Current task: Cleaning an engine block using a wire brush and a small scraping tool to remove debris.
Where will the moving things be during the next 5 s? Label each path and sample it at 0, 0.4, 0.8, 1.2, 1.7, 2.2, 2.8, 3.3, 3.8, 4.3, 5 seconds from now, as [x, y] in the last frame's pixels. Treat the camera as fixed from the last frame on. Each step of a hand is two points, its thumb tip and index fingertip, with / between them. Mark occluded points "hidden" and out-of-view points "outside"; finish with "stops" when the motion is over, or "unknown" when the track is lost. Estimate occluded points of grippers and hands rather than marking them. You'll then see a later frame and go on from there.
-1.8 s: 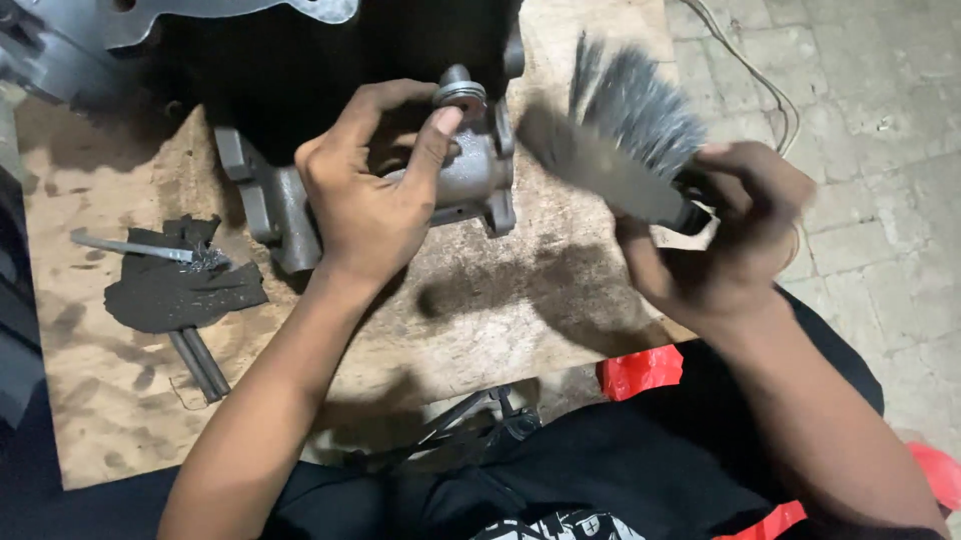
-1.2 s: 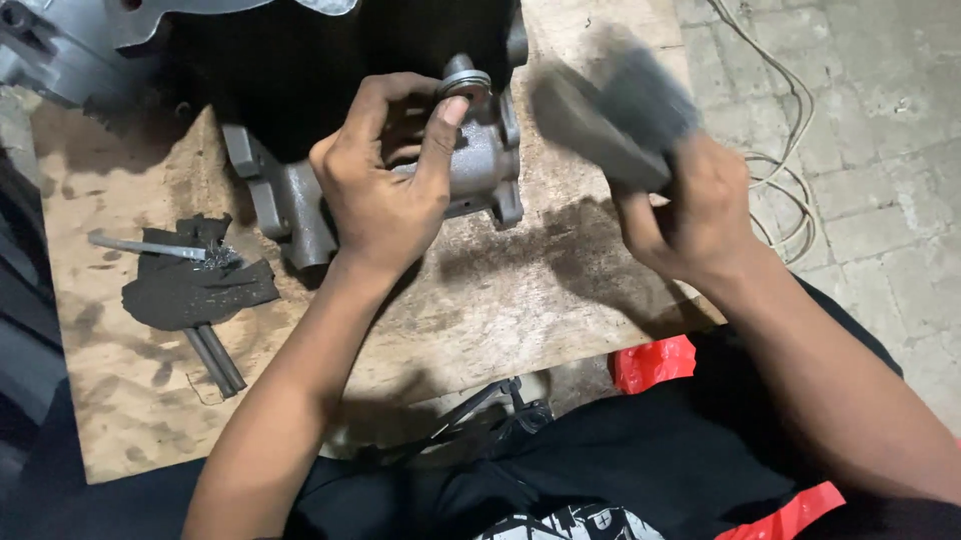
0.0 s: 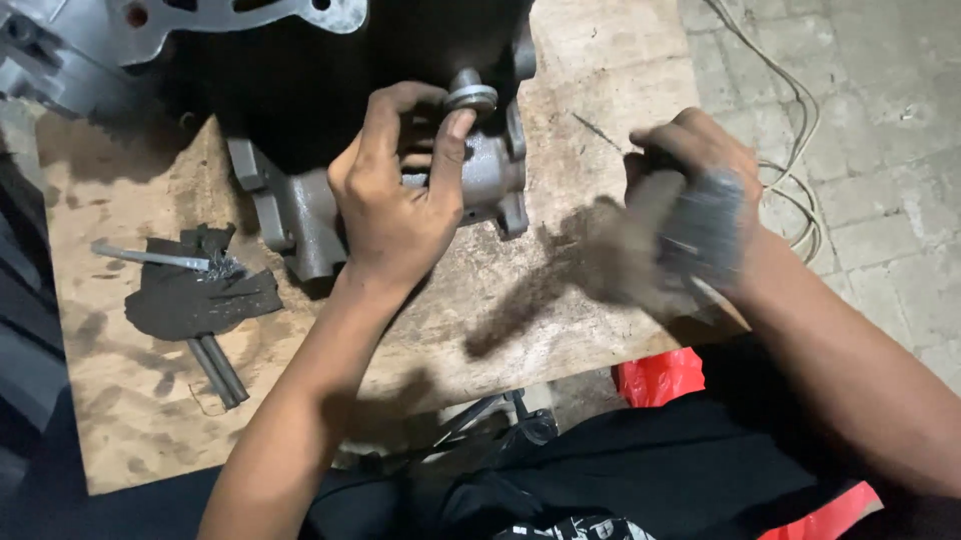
large wire brush: [668, 240] [580, 126] [643, 176] [584, 134] [617, 134] [617, 127] [574, 113] [585, 149] [581, 290] [511, 207] [459, 169]
small reddish metal bushing: [471, 110] [464, 108] [467, 110] [462, 112] [474, 107] [478, 100] [469, 97] [453, 152] [320, 214] [318, 204] [342, 179]
left hand: [461, 116]/[438, 102] [462, 117]/[436, 101] [463, 118]/[428, 102] [459, 119]/[421, 119] [471, 118]/[448, 120] [476, 114]/[445, 103] [474, 121]/[442, 100] [437, 151]/[434, 152] [320, 224]/[295, 203] [325, 204]/[307, 182] [345, 180]/[331, 169]
right hand: [634, 157]/[636, 150] [637, 162]/[631, 171] [616, 180]/[637, 142] [635, 162]/[641, 156] [651, 171]/[670, 176] [648, 174]/[670, 169] [631, 174]/[643, 163] [643, 231]/[655, 206] [653, 308]/[648, 276] [573, 251]/[565, 202] [561, 248]/[540, 174]

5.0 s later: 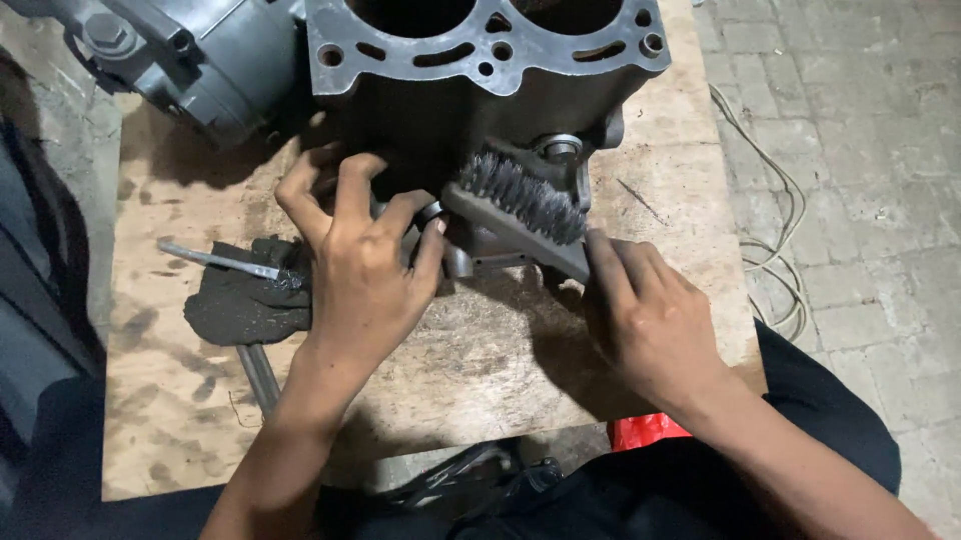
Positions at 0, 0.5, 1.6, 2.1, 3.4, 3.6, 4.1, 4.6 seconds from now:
large wire brush: [522, 218] [541, 204] [548, 252] [569, 250] [556, 267] [564, 228] [540, 230] [618, 293]
small reddish metal bushing: [432, 214] [435, 203] [438, 205] [455, 226] [434, 274] [431, 279] [443, 217] [449, 206]
left hand: [435, 216]/[424, 204] [434, 221]/[422, 203] [445, 208]/[420, 202] [452, 210]/[428, 198] [466, 247]/[409, 196] [464, 304]/[431, 229] [441, 232]/[441, 227] [340, 213]/[328, 169]
right hand: [607, 300]/[601, 231] [602, 280]/[621, 232] [616, 301]/[614, 271] [623, 306]/[634, 252] [582, 325]/[626, 273] [591, 310]/[619, 262] [574, 310]/[601, 260] [601, 358]/[618, 326]

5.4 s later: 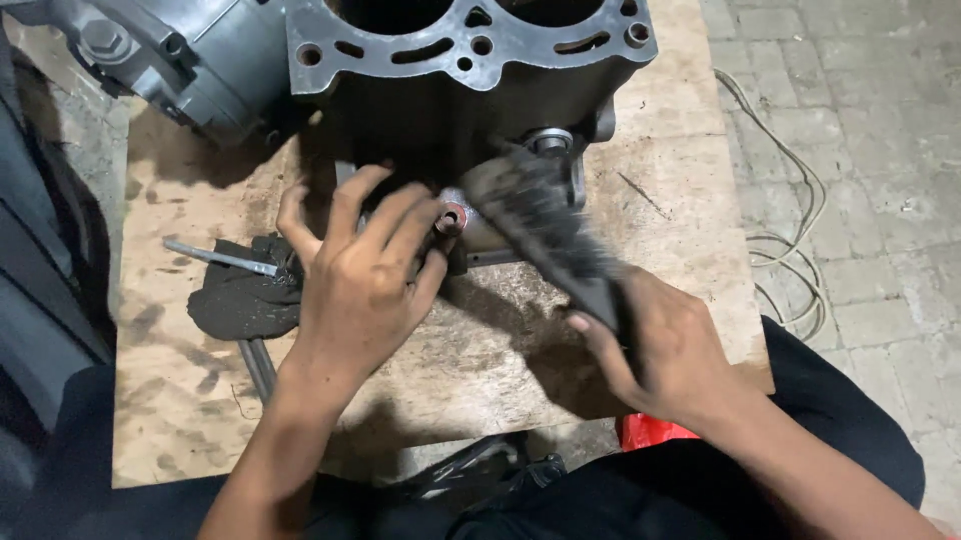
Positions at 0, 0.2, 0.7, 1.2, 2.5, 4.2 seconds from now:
large wire brush: [553, 237] [516, 255] [825, 359] [574, 231] [796, 198] [854, 261]
silver metal ring: [551, 141] [551, 141] [551, 141] [551, 141] [555, 168] [475, 225]
small reddish metal bushing: [451, 219] [461, 236] [487, 277] hidden hidden hidden
left hand: [438, 241]/[436, 210] [441, 251]/[418, 195] [441, 252]/[414, 185] [567, 395]/[579, 344] [560, 175]/[551, 150] [468, 230]/[438, 237]
right hand: [581, 324]/[603, 297] [554, 322]/[576, 265] [720, 353]/[686, 332] [605, 313]/[626, 296] [774, 310]/[764, 297] [582, 335]/[590, 315]

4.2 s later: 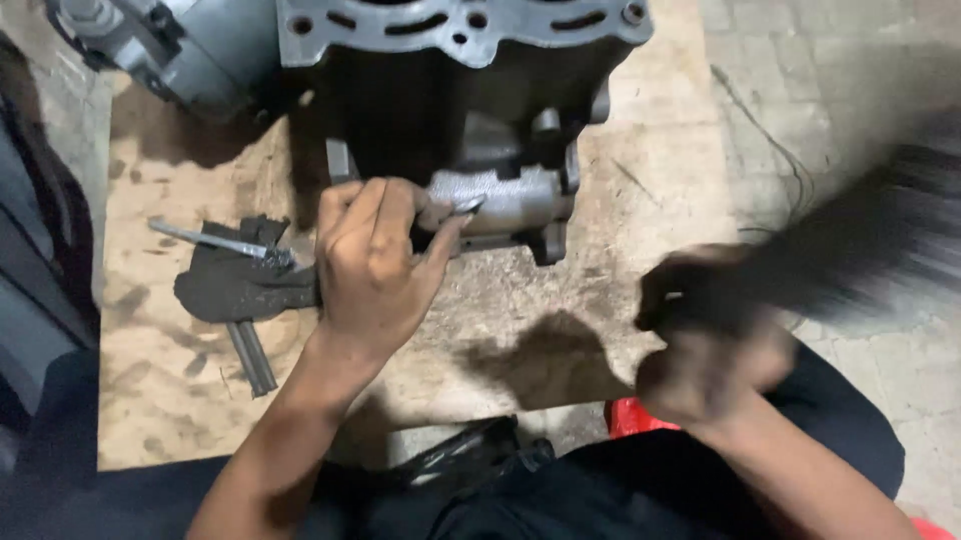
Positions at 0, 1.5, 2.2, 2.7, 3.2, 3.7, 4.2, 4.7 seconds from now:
large wire brush: [841, 240] [538, 218] [712, 184] [896, 277] [730, 200] [586, 209] [552, 194] [729, 300]
silver metal ring: [468, 206] [457, 205] [467, 204] [455, 193] [457, 199] [456, 197] [446, 214] [465, 211]
left hand: [461, 209]/[431, 215] [454, 211]/[429, 216] [466, 205]/[445, 188] [454, 201]/[438, 163] [446, 204]/[435, 187] [454, 205]/[440, 198] [428, 220]/[436, 207] [435, 216]/[434, 222]
right hand: [574, 314]/[582, 295] [574, 308]/[597, 302] [654, 295]/[648, 287] [748, 345]/[727, 317] [621, 298]/[648, 301] [568, 297]/[576, 300] [560, 288]/[599, 290] [611, 323]/[613, 320]

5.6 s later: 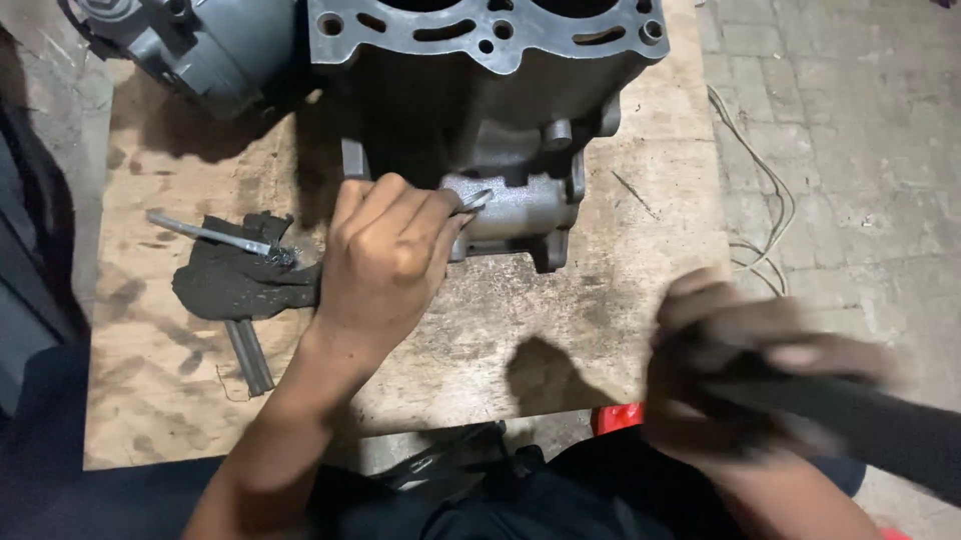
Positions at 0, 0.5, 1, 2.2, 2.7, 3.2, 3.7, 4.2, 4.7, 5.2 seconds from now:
large wire brush: [848, 420] [701, 244] [623, 304] [532, 209] [572, 221] [626, 276] [549, 204] [618, 265] [527, 201] [781, 161]
silver metal ring: [475, 201] [475, 201] [476, 198] [456, 209] [477, 202] [475, 201] [471, 202] [475, 199] [469, 205] [478, 196]
right hand: [695, 386]/[699, 341] [577, 300]/[587, 302] [611, 331]/[589, 323] [565, 302]/[594, 274] [546, 290]/[565, 255] [540, 309]/[555, 274] [556, 290]/[567, 243] [545, 293]/[561, 265] [551, 293]/[561, 245] [650, 262]/[674, 257]

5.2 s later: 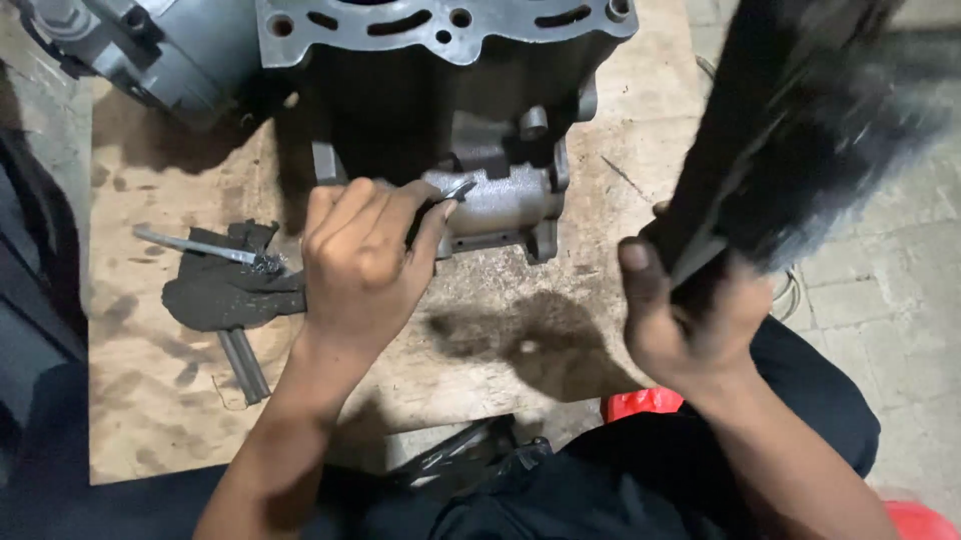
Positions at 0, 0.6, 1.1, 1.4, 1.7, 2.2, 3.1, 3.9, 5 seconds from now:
large wire brush: [766, 135] [672, 143] [625, 171] [733, 167] [568, 176] [673, 209] [848, 423] [855, 424] [597, 200]
silver metal ring: [456, 189] [445, 187] [459, 196] [448, 184] [450, 183] [443, 186] [451, 197] [447, 194] [484, 253]
left hand: [448, 199]/[432, 191] [428, 196]/[412, 149] [439, 210]/[433, 188] [426, 193]/[421, 185] [430, 196]/[421, 182] [424, 207]/[421, 198] [432, 205]/[424, 204] [435, 204]/[428, 211] [474, 300]/[466, 304]
right hand: [636, 247]/[660, 241] [632, 269]/[664, 280] [612, 286]/[639, 236] [630, 295]/[652, 315] [583, 308]/[570, 278] [601, 333]/[630, 281] [606, 320]/[612, 296] [603, 314]/[594, 310] [625, 289]/[647, 270]

